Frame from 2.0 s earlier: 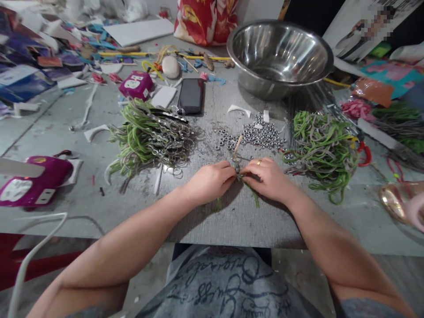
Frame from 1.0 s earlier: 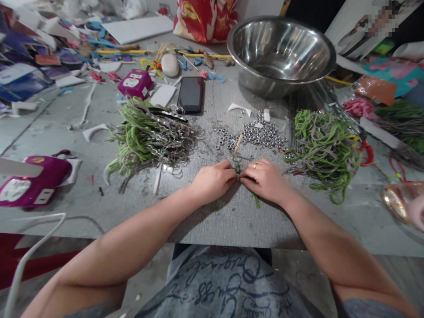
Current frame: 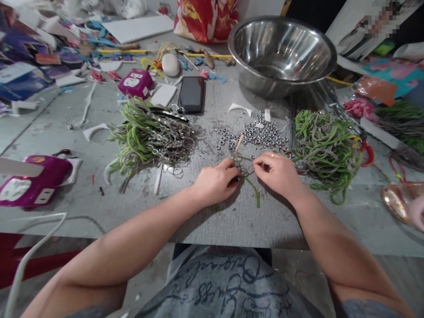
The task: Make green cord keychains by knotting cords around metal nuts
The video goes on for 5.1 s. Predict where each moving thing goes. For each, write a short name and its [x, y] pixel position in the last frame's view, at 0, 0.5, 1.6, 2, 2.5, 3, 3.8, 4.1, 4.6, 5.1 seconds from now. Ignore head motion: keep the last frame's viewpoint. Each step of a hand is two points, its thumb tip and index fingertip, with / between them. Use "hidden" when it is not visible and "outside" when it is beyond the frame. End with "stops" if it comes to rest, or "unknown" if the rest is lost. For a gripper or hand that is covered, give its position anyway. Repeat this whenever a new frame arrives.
left hand: [236, 181]/[237, 176] [234, 181]/[236, 177] [235, 180]/[235, 177] [235, 180]/[234, 178] [235, 180]/[236, 178] [235, 178]/[235, 177] [244, 182]/[236, 175] [245, 186]/[236, 174] [246, 195]/[237, 175] [230, 165]/[231, 171]
right hand: [257, 165]/[254, 170] [272, 158]/[270, 162] [253, 191]/[256, 196] [242, 172]/[241, 176] [242, 180]/[238, 178] [241, 175]/[240, 177] [243, 192]/[240, 160] [247, 169]/[244, 168] [249, 160]/[247, 162] [227, 202]/[218, 201]

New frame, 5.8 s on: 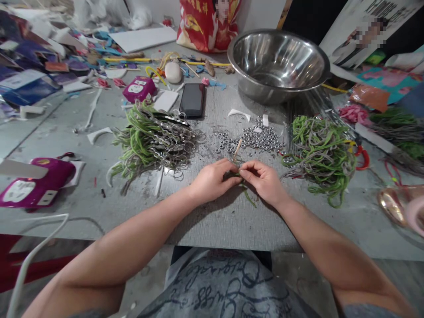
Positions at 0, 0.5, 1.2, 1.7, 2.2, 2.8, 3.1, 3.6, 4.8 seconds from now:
left hand: [238, 179]/[236, 176] [235, 171]/[234, 177] [236, 173]/[236, 176] [232, 173]/[235, 177] [234, 181]/[236, 180] [233, 180]/[235, 182] [227, 178]/[235, 179] [222, 174]/[225, 175] [243, 186]/[236, 161]
right hand: [239, 172]/[240, 173] [240, 174]/[233, 168] [239, 171]/[240, 177] [235, 183]/[239, 181] [238, 183]/[243, 182] [238, 184]/[240, 185] [237, 191]/[243, 193] [239, 196]/[253, 201] [245, 176]/[239, 164]

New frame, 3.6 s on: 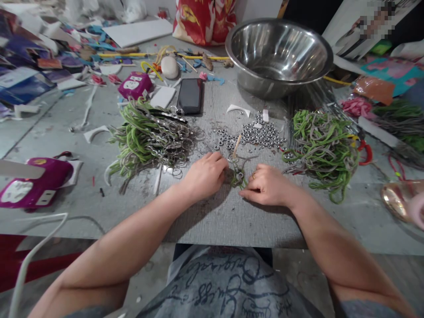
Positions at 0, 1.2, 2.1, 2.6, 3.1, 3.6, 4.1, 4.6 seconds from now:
left hand: [221, 172]/[225, 173] [242, 183]/[235, 158] [231, 186]/[214, 157] [229, 179]/[231, 157] [236, 186]/[237, 170] [233, 180]/[236, 173] [227, 172]/[227, 174] [221, 172]/[221, 175]
right hand: [239, 194]/[253, 198] [244, 173]/[239, 161] [241, 181]/[257, 154] [248, 176]/[242, 165] [244, 179]/[238, 172] [249, 173]/[241, 168] [247, 171]/[244, 174] [252, 170]/[249, 174]

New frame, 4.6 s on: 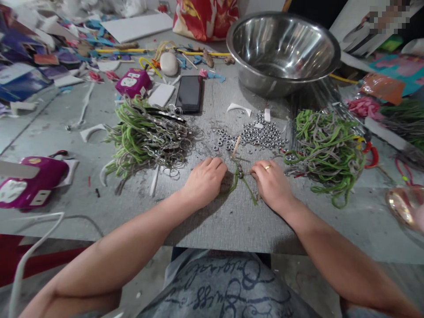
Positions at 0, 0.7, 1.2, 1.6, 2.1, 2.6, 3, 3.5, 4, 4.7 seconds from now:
left hand: [221, 173]/[220, 176] [236, 180]/[228, 173] [230, 179]/[227, 181] [228, 185]/[225, 189] [235, 190]/[225, 189] [228, 186]/[220, 190] [236, 188]/[223, 186] [233, 190]/[224, 192] [230, 197]/[222, 199] [230, 191]/[222, 192]
right hand: [252, 172]/[249, 176] [242, 178]/[244, 174] [245, 179]/[247, 183] [247, 187]/[250, 190] [247, 187]/[249, 189] [249, 179]/[249, 182] [245, 183]/[249, 182] [249, 185]/[250, 188] [250, 190]/[251, 192] [249, 189]/[249, 192]

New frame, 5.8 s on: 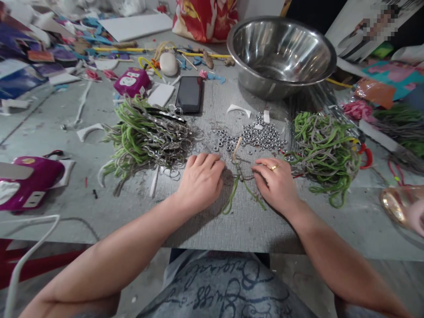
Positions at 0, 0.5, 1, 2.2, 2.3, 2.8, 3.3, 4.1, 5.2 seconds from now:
left hand: [218, 174]/[223, 168] [231, 185]/[234, 182] [233, 190]/[234, 189] [237, 200]/[230, 200] [237, 200]/[230, 200] [236, 202]/[226, 203] [236, 203]/[226, 205] [235, 189]/[230, 192] [241, 183]/[235, 187]
right hand: [255, 172]/[251, 170] [245, 181]/[237, 177] [256, 163]/[250, 163] [247, 141]/[248, 144] [249, 146]/[248, 152] [238, 186]/[241, 189] [238, 185]/[243, 190] [269, 186]/[273, 192] [248, 186]/[237, 175]

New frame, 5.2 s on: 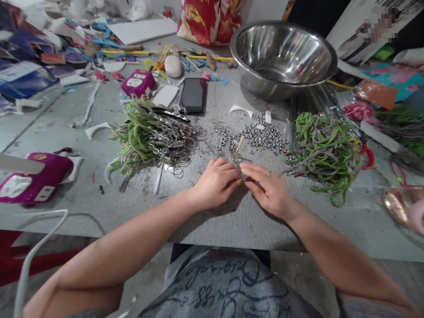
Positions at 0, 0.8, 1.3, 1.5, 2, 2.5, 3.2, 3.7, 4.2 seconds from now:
left hand: [242, 181]/[237, 185] [241, 190]/[236, 191] [236, 186]/[233, 187] [236, 185]/[233, 186] [236, 184]/[234, 184] [236, 183]/[233, 186] [227, 184]/[226, 187] [211, 183]/[207, 185] [207, 182]/[202, 183]
right hand: [249, 183]/[238, 173] [250, 180]/[247, 182] [247, 181]/[247, 183] [247, 182]/[246, 185] [244, 182]/[244, 185] [243, 183]/[242, 185] stops

